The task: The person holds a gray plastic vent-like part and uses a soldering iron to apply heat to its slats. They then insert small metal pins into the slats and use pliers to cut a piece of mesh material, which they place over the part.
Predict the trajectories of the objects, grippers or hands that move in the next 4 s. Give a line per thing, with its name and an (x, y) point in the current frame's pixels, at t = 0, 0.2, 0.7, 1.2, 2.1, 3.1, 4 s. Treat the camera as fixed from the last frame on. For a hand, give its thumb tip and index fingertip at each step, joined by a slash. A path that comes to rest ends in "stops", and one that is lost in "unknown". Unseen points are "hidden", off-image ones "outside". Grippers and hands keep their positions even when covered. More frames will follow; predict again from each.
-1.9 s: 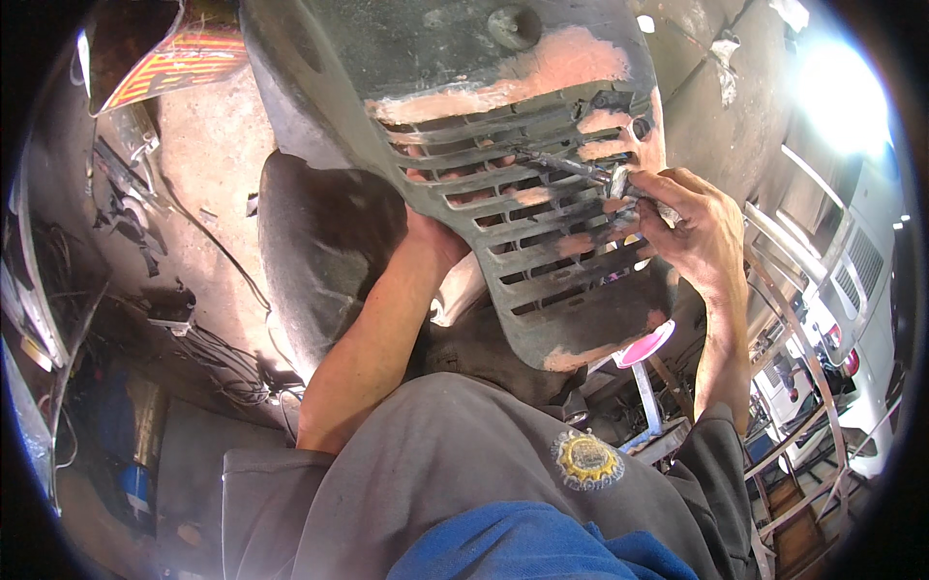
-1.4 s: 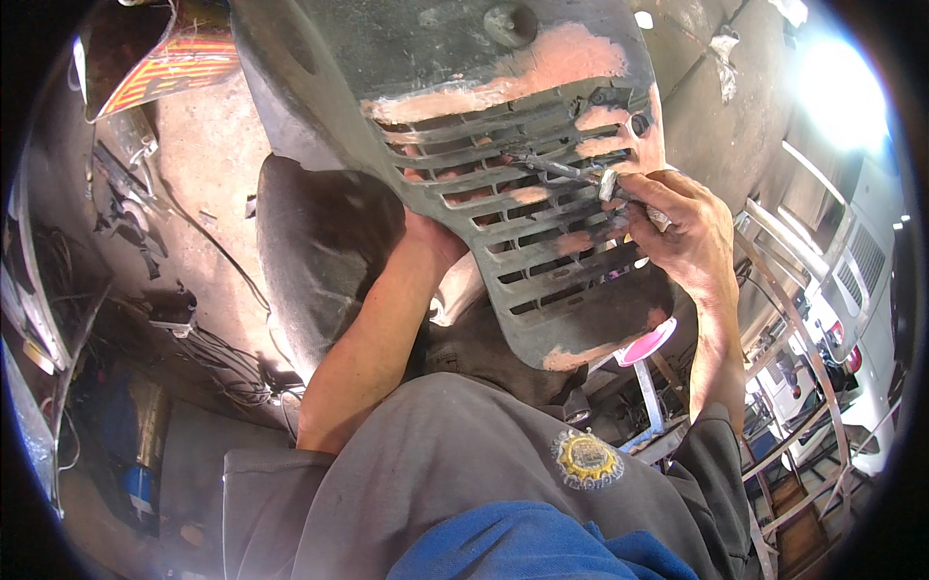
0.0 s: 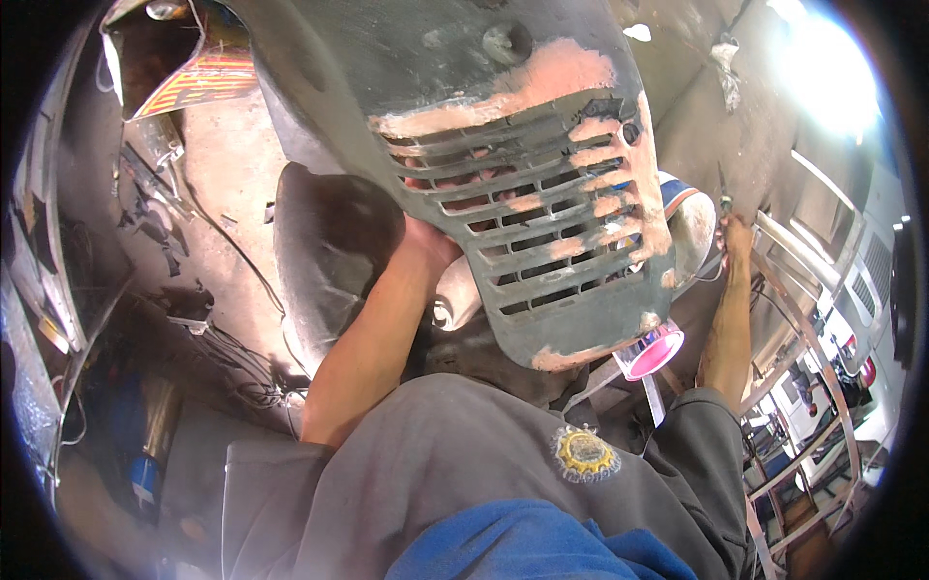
gray plastic vented panel: (491, 130) (490, 128) (495, 122) (507, 120) stops
soldering iron: (724, 207) (730, 205) (725, 244) (593, 201) (571, 197) (581, 195) (576, 202)
left hand: (403, 157)/(463, 148) (396, 152)/(458, 137) (393, 152)/(470, 137) (413, 149)/(478, 131) (420, 148)/(487, 132) stops
right hand: (725, 215)/(725, 209) (720, 216)/(726, 213) (725, 287)/(737, 237) (632, 249)/(628, 209) (608, 227)/(597, 202) (615, 248)/(610, 202) (611, 251)/(603, 207)

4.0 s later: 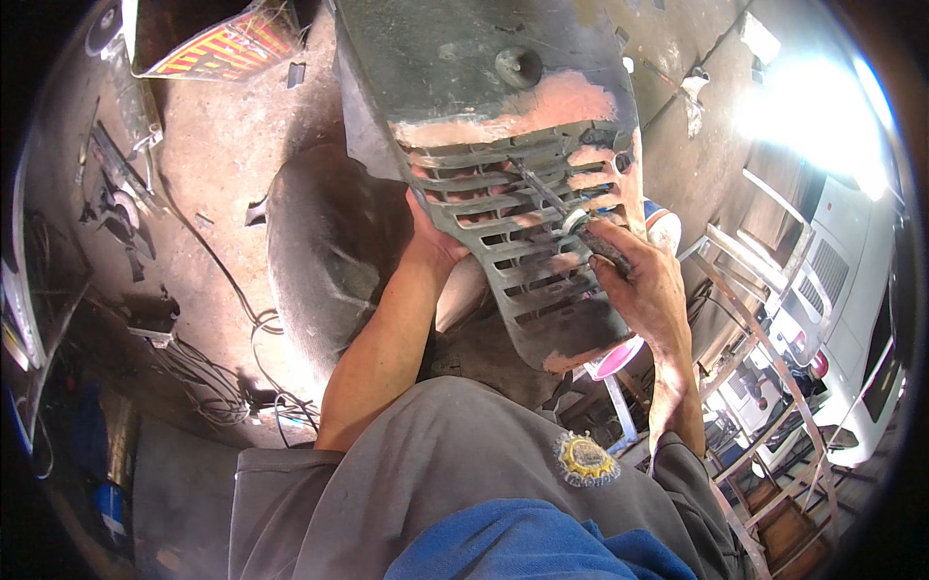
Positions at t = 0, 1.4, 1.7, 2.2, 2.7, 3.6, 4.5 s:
soldering iron: (575, 220) (590, 220) (562, 222) (567, 219) (567, 206) (508, 226) (506, 219)
left hand: (421, 158)/(487, 145) (412, 161)/(477, 147) (412, 160)/(476, 147) (413, 162)/(472, 147) (413, 158)/(477, 145) (401, 168)/(432, 157) (394, 164)/(432, 155)
right hand: (604, 264)/(599, 226) (605, 269)/(609, 232) (587, 263)/(586, 230) (591, 259)/(591, 224) (592, 248)/(589, 212) (534, 269)/(529, 232) (537, 257)/(529, 226)

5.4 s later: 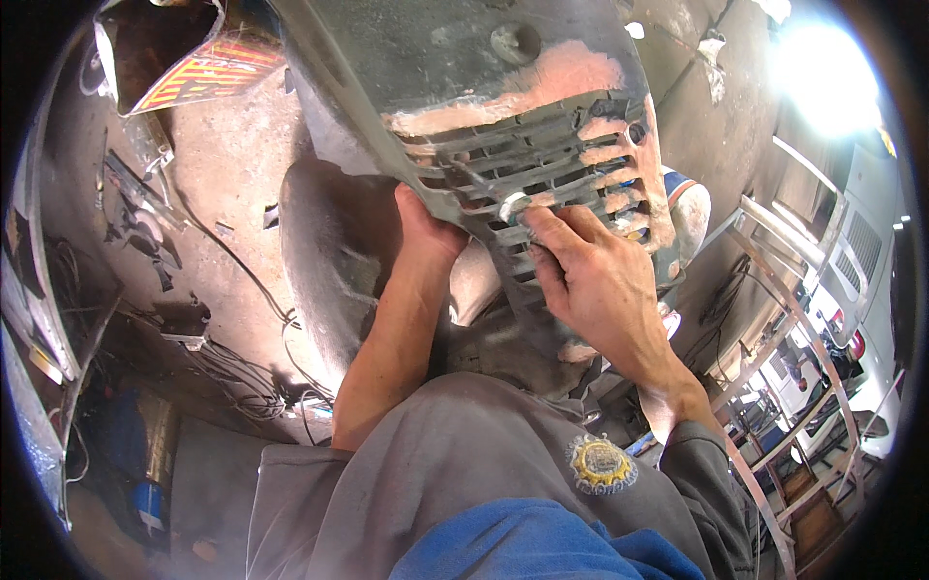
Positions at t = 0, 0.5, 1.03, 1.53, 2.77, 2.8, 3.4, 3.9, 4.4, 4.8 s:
gray plastic vented panel: (496, 119) (497, 119) outside stops
soldering iron: (514, 207) (724, 209) (705, 223) hidden hidden hidden hidden hidden (676, 208) (676, 208)
large metal shears: hidden hidden hidden hidden (419, 290) (416, 269) (453, 253) (482, 360) (487, 440) (542, 377)
left hand: (414, 155)/(440, 142) (412, 158)/(439, 142) (298, 303)/(299, 290) (298, 295)/(293, 285) (209, 292)/(171, 197) (183, 277)/(148, 178) (407, 218)/(379, 187) (590, 397)/(596, 385) (235, 229)/(201, 181) (386, 343)/(359, 298)
right hand: (549, 251)/(537, 215) (728, 246)/(738, 213) (682, 223)/(687, 214) (694, 225)/(704, 217) (447, 324)/(447, 299) (438, 310)/(441, 282) (452, 291)/(468, 258) (453, 338)/(453, 315) (485, 510)/(497, 478) (523, 418)/(524, 401)

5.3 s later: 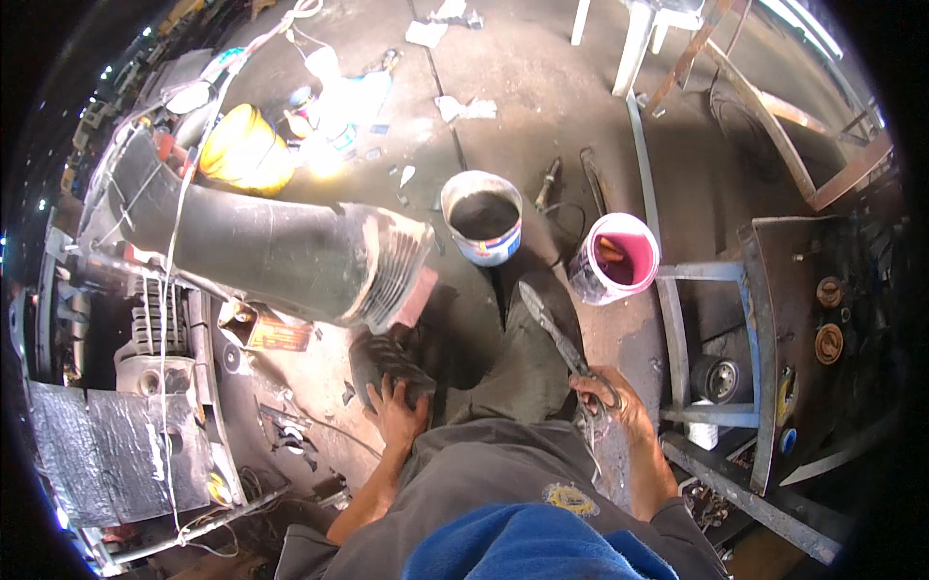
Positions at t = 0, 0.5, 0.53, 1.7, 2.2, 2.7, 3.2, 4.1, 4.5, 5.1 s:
large metal shears: (560, 342) (551, 341) (552, 344) (525, 111) (504, 110) (504, 119) (504, 123) (500, 141) (558, 220) (395, 305)
metal mesh strip: (431, 29) (431, 29) (431, 29) (431, 29) (431, 29) (442, 20) (432, 38) (443, 66) (337, 182) (404, 374)
left hand: (423, 401)/(403, 384) (408, 394)/(387, 377) (408, 392)/(387, 375) (435, 118)/(433, 114) (416, 66)/(404, 56) (431, 45)/(425, 30) (412, 62)/(411, 54) (401, 68)/(400, 74) (256, 284)/(247, 265) (449, 543)/(450, 533)
right hand: (572, 384)/(577, 389) (556, 375)/(564, 385) (554, 377)/(562, 385) (520, 138)/(531, 137) (511, 140)/(516, 129) (512, 151)/(524, 135) (514, 153)/(522, 135) (494, 149)/(493, 152) (532, 278)/(530, 242) (433, 402)/(412, 357)

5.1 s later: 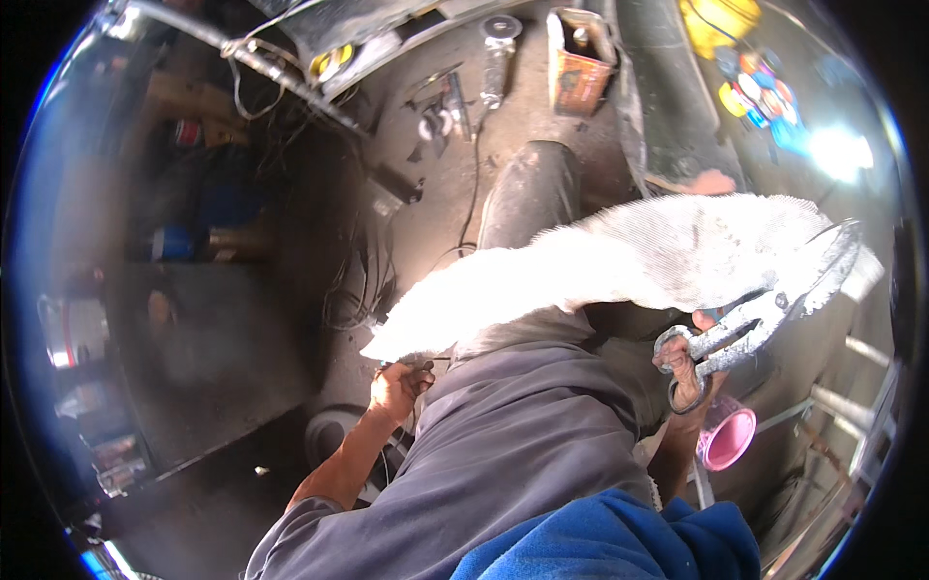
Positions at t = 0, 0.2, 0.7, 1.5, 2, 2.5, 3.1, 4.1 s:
large metal shears: (766, 307) (768, 286) (683, 279) (618, 281) (604, 316) (582, 335) (588, 333) (586, 328)
metal mesh strip: (610, 261) (532, 165) (448, 219) (448, 223) (457, 182) (498, 174) (508, 171) (500, 174)
left hand: (405, 366)/(418, 361) (406, 391)/(422, 386) (407, 378)/(416, 374) (437, 341)/(441, 327) (443, 261)/(473, 259) (509, 240)/(519, 237) (517, 243)/(518, 240) (525, 247)/(526, 243)
right hand: (669, 353)/(699, 312) (659, 355)/(684, 297) (625, 373)/(635, 318) (609, 390)/(608, 324) (608, 413)/(615, 379) (604, 422)/(601, 372) (603, 417)/(614, 375) (596, 411)/(613, 375)

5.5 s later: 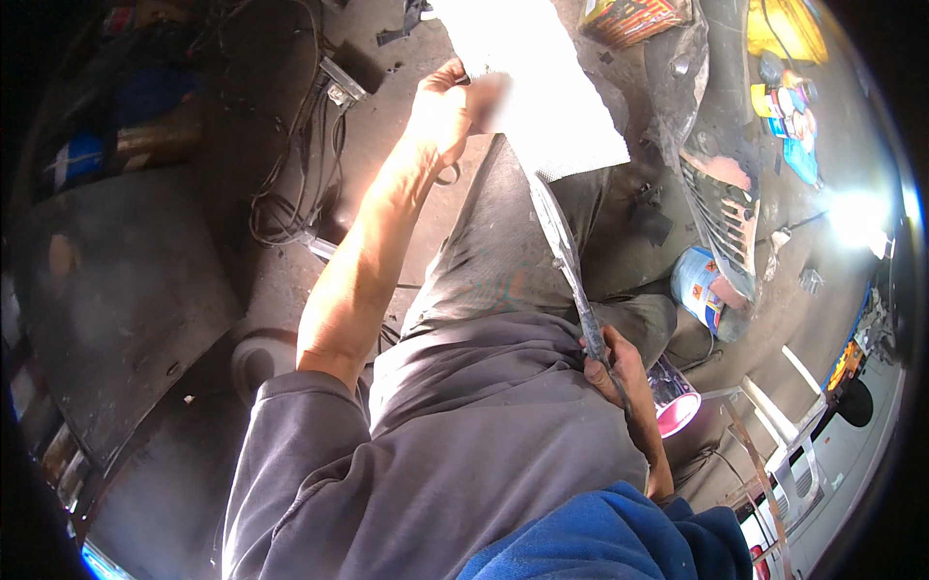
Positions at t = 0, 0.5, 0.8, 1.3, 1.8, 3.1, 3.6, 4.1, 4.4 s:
large metal shears: (572, 275) (568, 275) (569, 273) (568, 275) (566, 272) (570, 279) (592, 277) (571, 284) (584, 276)
metal mesh strip: (537, 72) (547, 77) (546, 75) (547, 85) (549, 90) (517, 66) (550, 42) (436, 54) (388, 71)
left hand: (498, 81)/(493, 71) (514, 86)/(511, 72) (514, 88)/(512, 75) (517, 101)/(517, 85) (522, 111)/(521, 94) (502, 102)/(506, 95) (566, 99)/(551, 86) (510, 120)/(504, 94) (525, 112)/(516, 96)
right hand: (582, 367)/(588, 345) (577, 381)/(591, 348) (575, 379)/(589, 346) (571, 378)/(585, 346) (572, 374)/(581, 343) (583, 391)/(590, 345) (569, 380)/(600, 332) (560, 382)/(585, 334) (578, 374)/(586, 324)

